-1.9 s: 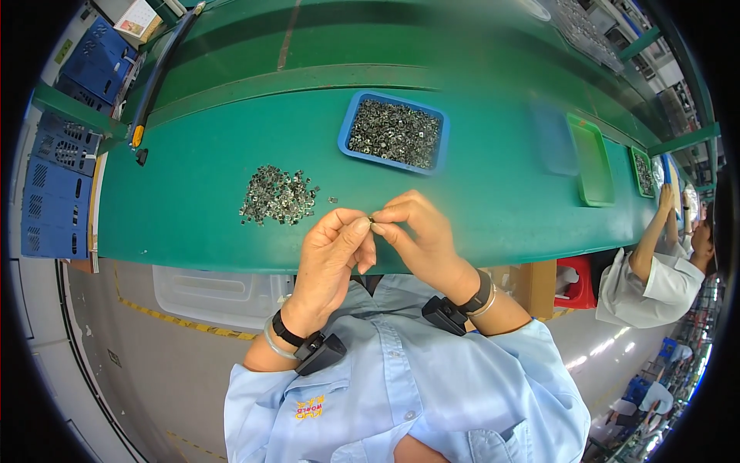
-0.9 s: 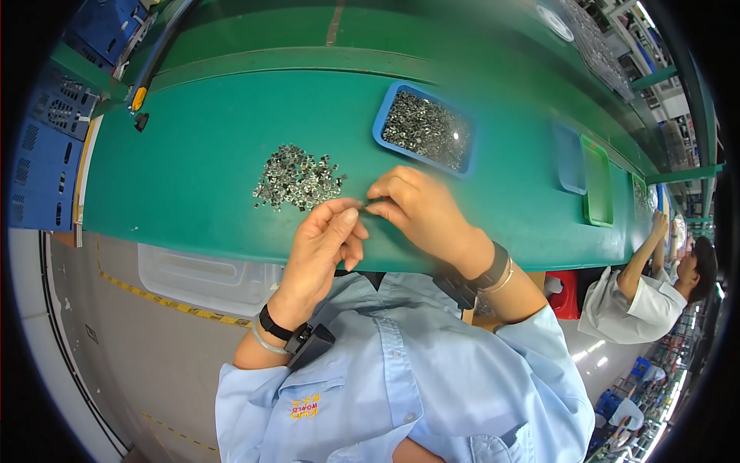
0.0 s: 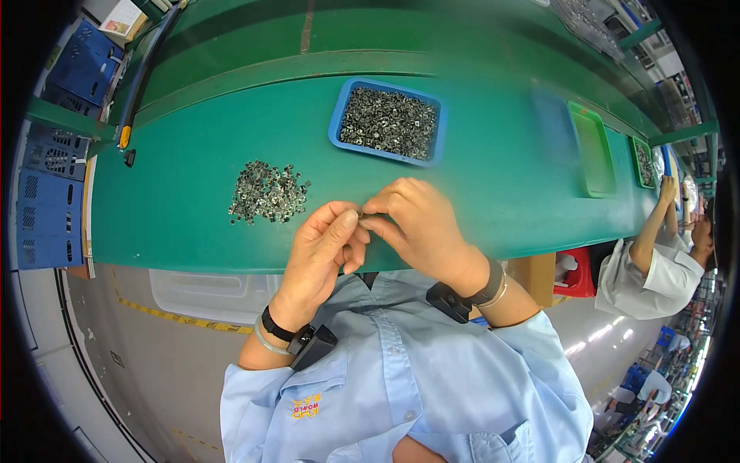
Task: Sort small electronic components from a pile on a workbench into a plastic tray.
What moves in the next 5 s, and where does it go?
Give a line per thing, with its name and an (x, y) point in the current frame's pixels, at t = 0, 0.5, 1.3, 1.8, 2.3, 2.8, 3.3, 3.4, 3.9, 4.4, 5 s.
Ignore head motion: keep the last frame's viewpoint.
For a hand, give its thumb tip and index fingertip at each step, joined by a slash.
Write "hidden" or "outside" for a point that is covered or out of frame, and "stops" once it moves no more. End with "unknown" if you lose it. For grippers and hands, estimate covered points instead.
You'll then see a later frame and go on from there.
small metal component: (362, 214) (351, 226) (359, 228) (360, 225) (365, 224) (368, 225) (367, 224) (367, 221) (361, 230) (364, 230) (368, 227)

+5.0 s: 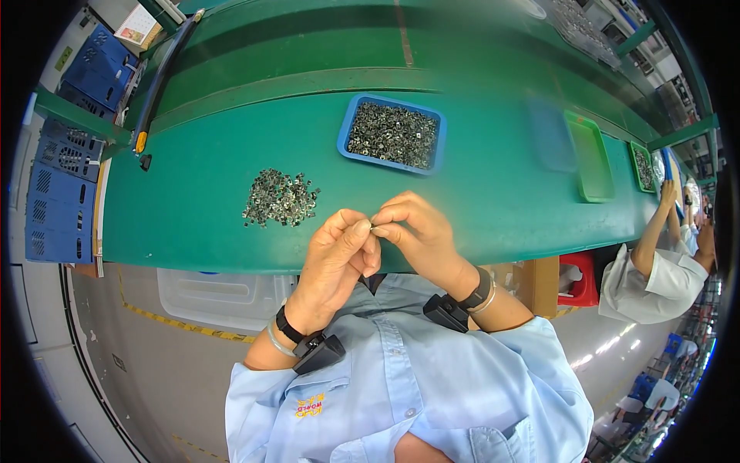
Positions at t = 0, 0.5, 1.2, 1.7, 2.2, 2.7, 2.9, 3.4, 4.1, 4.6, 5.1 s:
small metal component: hidden hidden hidden hidden hidden hidden hidden hidden (348, 224) (346, 226) (375, 231)
left hand: (360, 220)/(367, 227) (349, 215)/(361, 226) (356, 216)/(366, 224) (354, 211)/(375, 219) (361, 215)/(368, 218) (360, 220)/(364, 224) (361, 217)/(367, 223) (359, 219)/(367, 225) (293, 216)/(306, 212) (311, 227)/(324, 226) (361, 225)/(371, 232)
right hand: (375, 230)/(379, 221) (371, 228)/(371, 221) (374, 226)/(374, 220) (382, 216)/(379, 209) (376, 224)/(380, 214) (374, 231)/(377, 219) (375, 227)/(378, 218) (376, 233)/(378, 225) (409, 148)/(411, 141) (358, 232)/(356, 222) (382, 238)/(382, 227)

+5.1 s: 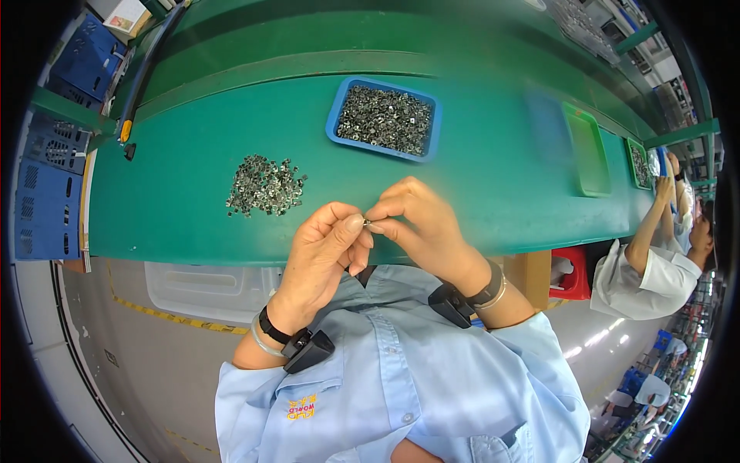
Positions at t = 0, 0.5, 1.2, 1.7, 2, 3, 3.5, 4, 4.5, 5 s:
small metal component: (367, 221) (375, 223) (373, 216) (369, 224) (372, 222) (374, 217) (360, 209) (348, 211) (346, 218) (346, 220)
left hand: (351, 214)/(362, 221) (360, 216)/(365, 220) (353, 211)/(361, 217) (354, 219)/(364, 223) (356, 217)/(362, 221) (361, 217)/(364, 215) (345, 208)/(360, 205) (333, 210)/(342, 212) (329, 212)/(342, 213) (333, 217)/(342, 222)
right hand: (374, 229)/(374, 217) (378, 229)/(380, 218) (376, 222)/(378, 213) (374, 230)/(378, 222) (373, 228)/(377, 221) (374, 224)/(376, 213) (370, 218)/(366, 202) (363, 221)/(354, 205) (358, 225)/(355, 214) (361, 225)/(355, 215)

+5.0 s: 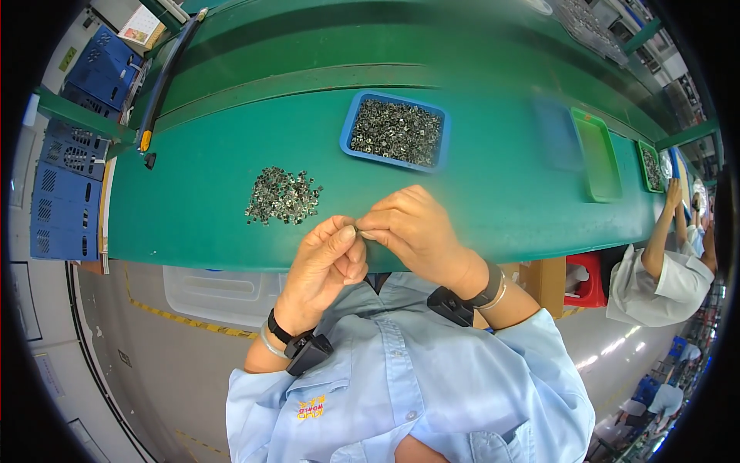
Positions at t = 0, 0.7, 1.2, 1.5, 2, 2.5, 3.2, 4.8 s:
left hand: (345, 226)/(354, 231) (344, 229)/(347, 238) (346, 228)/(346, 237) (342, 226)/(344, 237) (346, 229)/(350, 240) (353, 225)/(355, 235) (303, 232)/(313, 229) (338, 220)/(346, 212)
right hand: (371, 233)/(366, 224) (366, 237)/(363, 229) (367, 238)/(363, 231) (369, 237)/(363, 227) (370, 238)/(367, 228) (371, 235)/(372, 228) (403, 152)/(394, 140) (364, 215)/(363, 202)

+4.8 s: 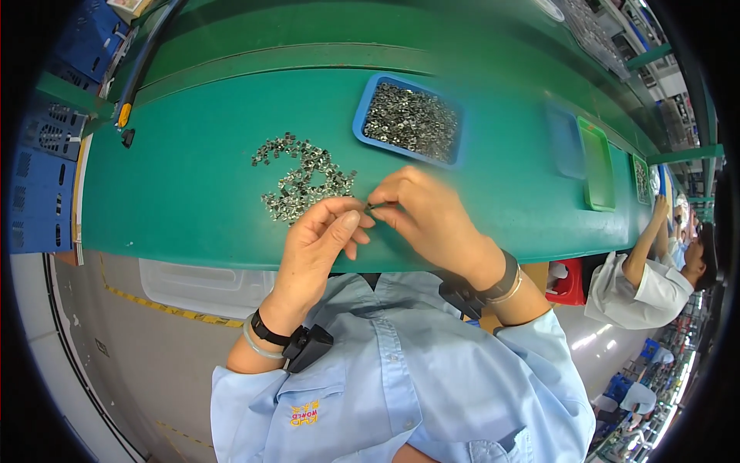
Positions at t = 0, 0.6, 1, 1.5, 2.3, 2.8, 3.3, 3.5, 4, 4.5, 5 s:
small metal component: (369, 206) (392, 214) (392, 230) (388, 226) (391, 229) (397, 232) (397, 234) (397, 231) (400, 239) (403, 235) (415, 218)
left hand: (353, 216)/(360, 206) (384, 219)/(393, 213) (378, 226)/(389, 223) (378, 222)/(388, 223) (382, 222)/(387, 226) (386, 226)/(390, 230) (386, 229)/(387, 234) (384, 224)/(387, 233) (387, 232)/(392, 240) (387, 226)/(394, 235) (376, 220)/(387, 227)
right hand: (379, 211)/(380, 197) (398, 225)/(402, 206) (396, 240)/(397, 220) (395, 233)/(399, 219) (400, 236)/(401, 224) (403, 240)/(405, 230) (402, 241)/(404, 233) (404, 237)/(406, 232) (407, 243)/(410, 239) (409, 239)/(410, 234) (422, 216)/(427, 207)

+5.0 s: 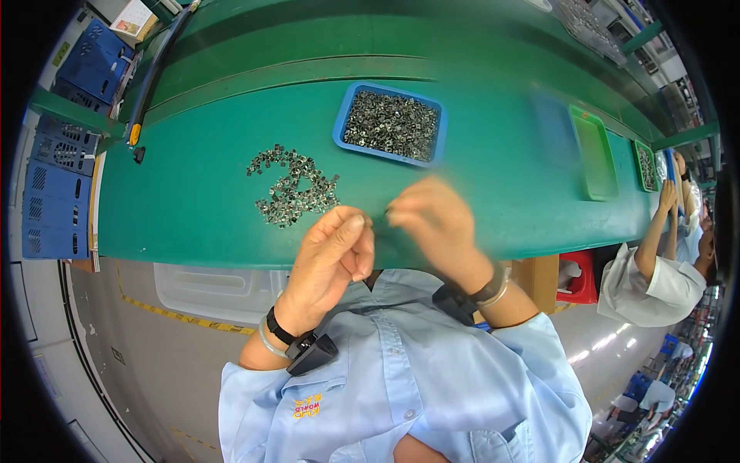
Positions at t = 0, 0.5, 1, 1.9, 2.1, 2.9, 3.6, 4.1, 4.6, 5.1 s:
small metal component: hidden (344, 202) (360, 216) (372, 218) (371, 223) (370, 228) (371, 228) (371, 237) (376, 238) (377, 234)
left hand: (351, 218)/(361, 224) (300, 221)/(309, 224) (349, 212)/(360, 215) (360, 214)/(374, 222) (359, 219)/(369, 223) (358, 223)/(366, 225) (360, 222)/(363, 229) (356, 230)/(365, 235) (365, 228)/(367, 236) (362, 222)/(370, 236)
right hand: (395, 212)/(398, 203) (356, 206)/(356, 194) (371, 223)/(369, 209) (380, 225)/(382, 211) (376, 232)/(378, 215) (378, 233)/(379, 223) (382, 231)/(381, 225) (379, 244)/(381, 234) stops

